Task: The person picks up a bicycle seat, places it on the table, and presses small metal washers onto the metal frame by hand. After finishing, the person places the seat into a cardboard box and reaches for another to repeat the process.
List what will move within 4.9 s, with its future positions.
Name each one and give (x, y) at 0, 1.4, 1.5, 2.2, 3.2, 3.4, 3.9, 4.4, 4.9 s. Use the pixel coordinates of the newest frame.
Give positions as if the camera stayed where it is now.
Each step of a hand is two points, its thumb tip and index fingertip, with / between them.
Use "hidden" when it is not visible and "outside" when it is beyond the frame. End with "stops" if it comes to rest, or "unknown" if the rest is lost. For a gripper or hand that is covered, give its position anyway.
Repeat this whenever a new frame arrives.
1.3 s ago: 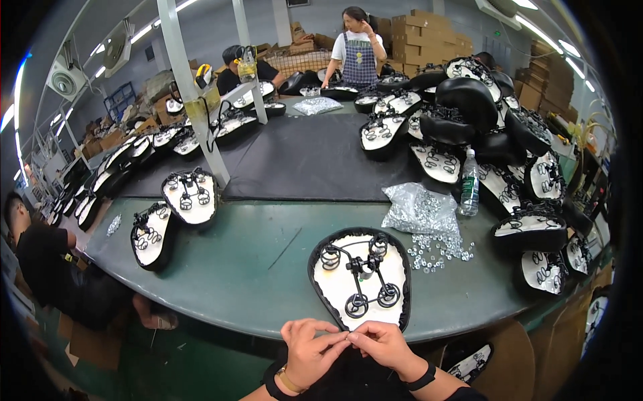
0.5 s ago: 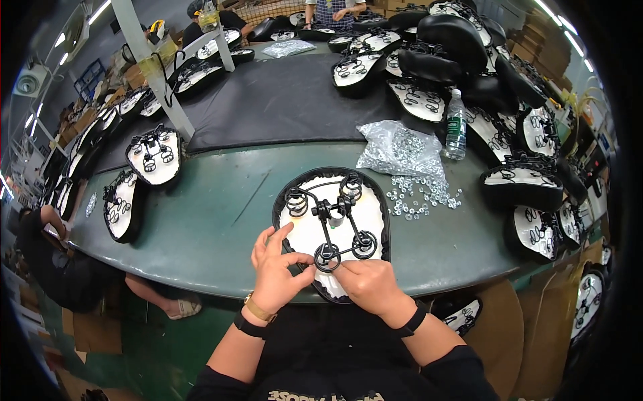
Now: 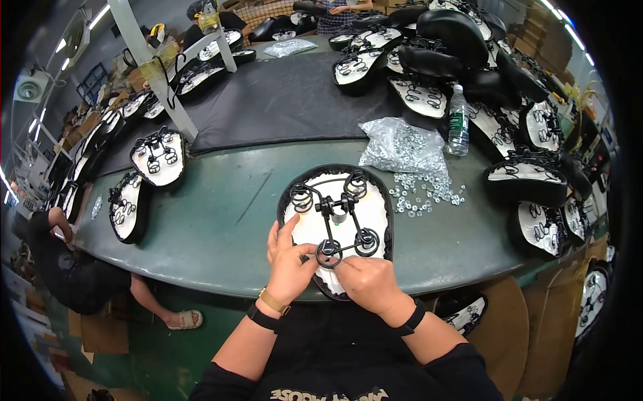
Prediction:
black bicycle seat with white underside and springs: (336, 229) (335, 229) (335, 229) (336, 227) (337, 224) (339, 224) (338, 225) (338, 229) (355, 248)
left hand: (321, 257)/(321, 253) (314, 261)/(318, 256) (314, 262)/(318, 257) (334, 289)/(323, 263) (341, 294)/(321, 254) (340, 293)/(322, 254) (339, 294)/(321, 255) (334, 294)/(317, 254) (287, 286)/(290, 272)
right hand: (341, 268)/(343, 272) (340, 274)/(340, 269) (340, 274)/(339, 268) (342, 274)/(338, 267) (340, 275)/(340, 270) (341, 274)/(340, 269) (340, 276)/(332, 261) (396, 246)/(406, 223) (385, 266)/(390, 247)

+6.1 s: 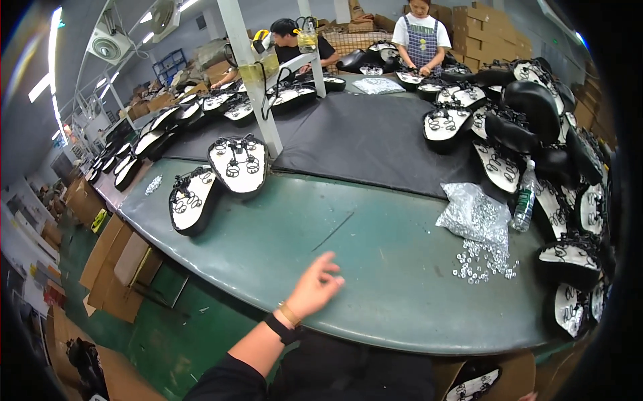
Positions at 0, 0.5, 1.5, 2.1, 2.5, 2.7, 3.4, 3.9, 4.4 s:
black bicycle seat with white underside and springs: (239, 164) (242, 168) (326, 245) (386, 285) (389, 285) (393, 284) (391, 285) (392, 280) (383, 274)
left hand: (333, 281)/(326, 260) (250, 195)/(244, 204) (293, 292)/(313, 289) (352, 348)/(348, 341) (380, 360)/(394, 350) (372, 356)/(388, 349) (390, 357)/(396, 321) (400, 352)/(404, 312) (381, 340)/(396, 302)
right hand: (541, 393)/(537, 392) (429, 338)/(429, 337) (431, 321)/(434, 309) (444, 296)/(450, 272) (432, 336)/(434, 322) (439, 333)/(443, 323) (437, 325)/(439, 324) (424, 324)/(428, 318) (400, 312)/(404, 304)

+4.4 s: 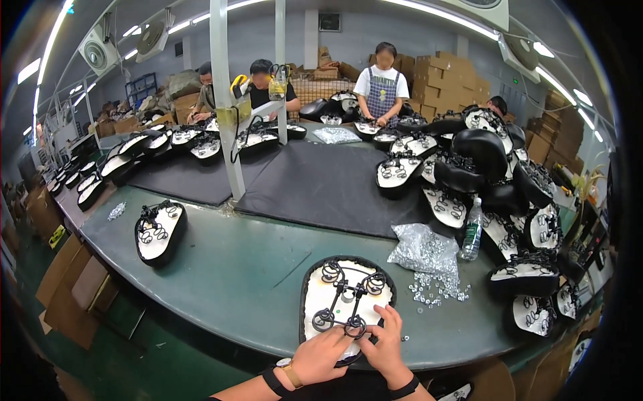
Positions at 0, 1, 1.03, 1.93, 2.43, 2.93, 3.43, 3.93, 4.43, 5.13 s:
black bicycle seat with white underside and springs: (346, 306) (326, 290) (326, 290) (326, 292) (324, 293) (348, 311) stops
small silver washer nut: (405, 338) (405, 338) (405, 338) (405, 338) (405, 337) (382, 350) (351, 365) (326, 344) (331, 326) hidden
left hand: (347, 363)/(357, 329) (315, 344)/(325, 318) (311, 341)/(321, 315) (321, 343)/(319, 311) (279, 341)/(280, 324) (359, 375)/(360, 369) (349, 372)/(351, 364) (322, 349)/(322, 342) (326, 331)/(328, 325) (329, 330)/(332, 327)
right hand: (360, 339)/(363, 332) (328, 347)/(339, 323) (326, 345)/(337, 319) (329, 346)/(330, 324) (404, 341)/(407, 330) (402, 342)/(401, 337) (355, 369)/(354, 363) (349, 359)/(347, 349) (351, 346)/(351, 339) (347, 347)/(349, 346)

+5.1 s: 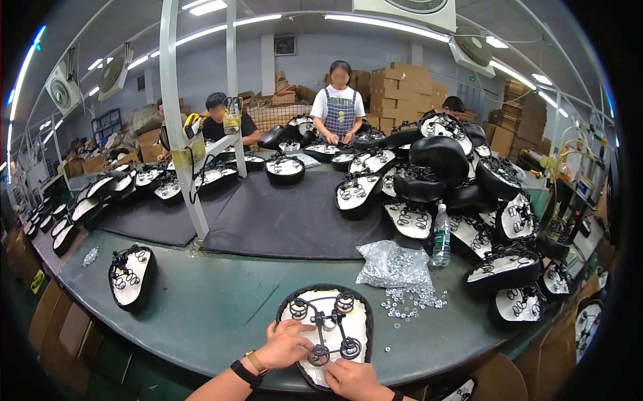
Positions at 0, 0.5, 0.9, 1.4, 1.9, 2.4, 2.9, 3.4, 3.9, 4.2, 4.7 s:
small silver washer nut: hidden hidden hidden hidden hidden hidden (314, 387) (310, 361) hidden hidden hidden
left hand: (308, 357)/(311, 354) (308, 354)/(312, 350) (312, 348)/(319, 348) (306, 354)/(313, 351) (307, 350)/(304, 343) (316, 393)/(321, 392) (311, 396)/(310, 390) (309, 366)/(307, 363) (312, 362)/(312, 357) (311, 362)/(313, 357) (314, 353)/(318, 350)
right hand: (327, 372)/(329, 371) (329, 367)/(332, 369) (333, 366)/(337, 371) (324, 372)/(329, 374) (332, 373)/(331, 368) (322, 395)/(321, 391) (324, 393)/(322, 386) (333, 366)/(331, 367) (331, 364)/(326, 360) (330, 363)/(327, 361) (334, 360)/(335, 362)

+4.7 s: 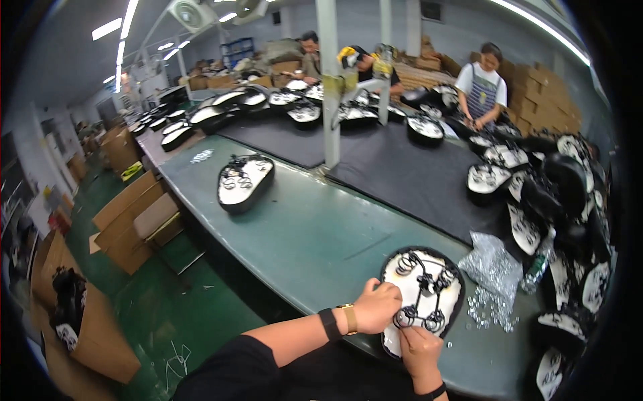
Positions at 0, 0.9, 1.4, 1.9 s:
small silver washer nut: hidden hidden (385, 333) (387, 346)
left hand: (388, 315)/(393, 313) (387, 314)/(392, 312) (386, 337)/(391, 324) (384, 350)/(387, 336)
right hand: (403, 329)/(402, 332) (397, 335)/(399, 331) (385, 345)/(391, 336) (390, 354)/(395, 349)

